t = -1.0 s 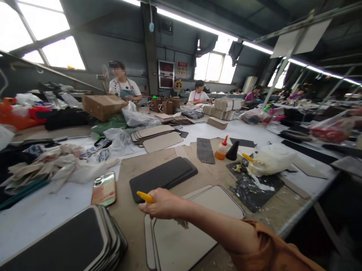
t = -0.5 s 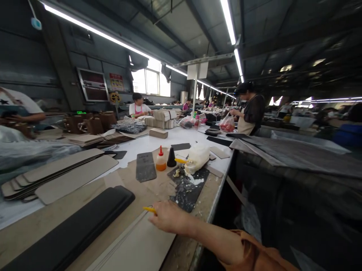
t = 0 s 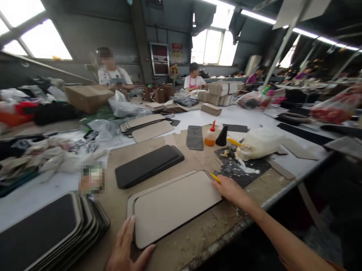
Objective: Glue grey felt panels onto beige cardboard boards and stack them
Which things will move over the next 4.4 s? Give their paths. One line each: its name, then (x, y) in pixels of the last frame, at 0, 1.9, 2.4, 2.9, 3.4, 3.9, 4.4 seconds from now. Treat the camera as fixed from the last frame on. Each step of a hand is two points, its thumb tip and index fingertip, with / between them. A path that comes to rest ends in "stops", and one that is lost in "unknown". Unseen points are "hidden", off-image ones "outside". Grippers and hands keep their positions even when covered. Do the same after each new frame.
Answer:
yellow-handled glue brush: (217, 180) (245, 142) (242, 146) (279, 156) (162, 193) (214, 172) (163, 222)
right hand: (213, 181)/(216, 183) (242, 143)/(243, 144) (239, 148)/(239, 149) (271, 149)/(273, 154) (161, 186)/(164, 189) (210, 168)/(213, 169) (164, 219)/(160, 222)

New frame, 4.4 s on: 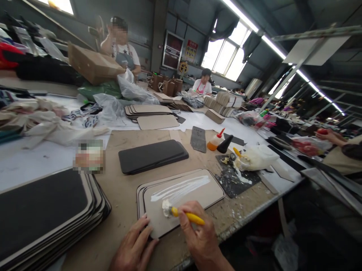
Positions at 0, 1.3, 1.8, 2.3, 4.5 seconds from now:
yellow-handled glue brush: (182, 215) (225, 203) (209, 200) (190, 197) (248, 192)
right hand: (184, 211)/(179, 214) (233, 196)/(227, 198) unknown

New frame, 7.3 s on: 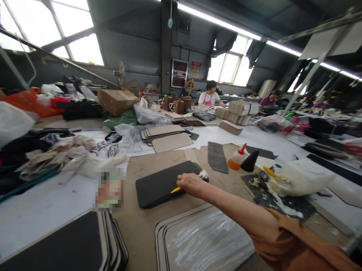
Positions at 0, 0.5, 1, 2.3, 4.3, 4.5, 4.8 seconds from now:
yellow-handled glue brush: (182, 186) (184, 178) (229, 253) outside outside outside outside
dark grey felt panel: (167, 183) (169, 175) (189, 236) hidden (255, 249) (268, 251) outside
right hand: (184, 185)/(181, 188) (184, 179)/(181, 179) (217, 243)/(211, 249) outside outside outside outside

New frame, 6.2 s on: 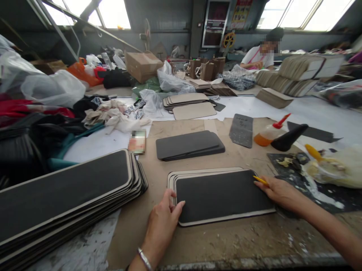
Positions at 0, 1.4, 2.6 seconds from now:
yellow-handled glue brush: (262, 181) (274, 187) (264, 189)
dark grey felt panel: (221, 196) (216, 199) (203, 201)
beige cardboard board: (221, 198) (221, 198) (206, 203)
left hand: (179, 203)/(176, 200) (186, 221)/(185, 197) (169, 199)/(163, 203)
right hand: (254, 182)/(253, 184) (269, 188)/(270, 192) (254, 189)/(255, 197)

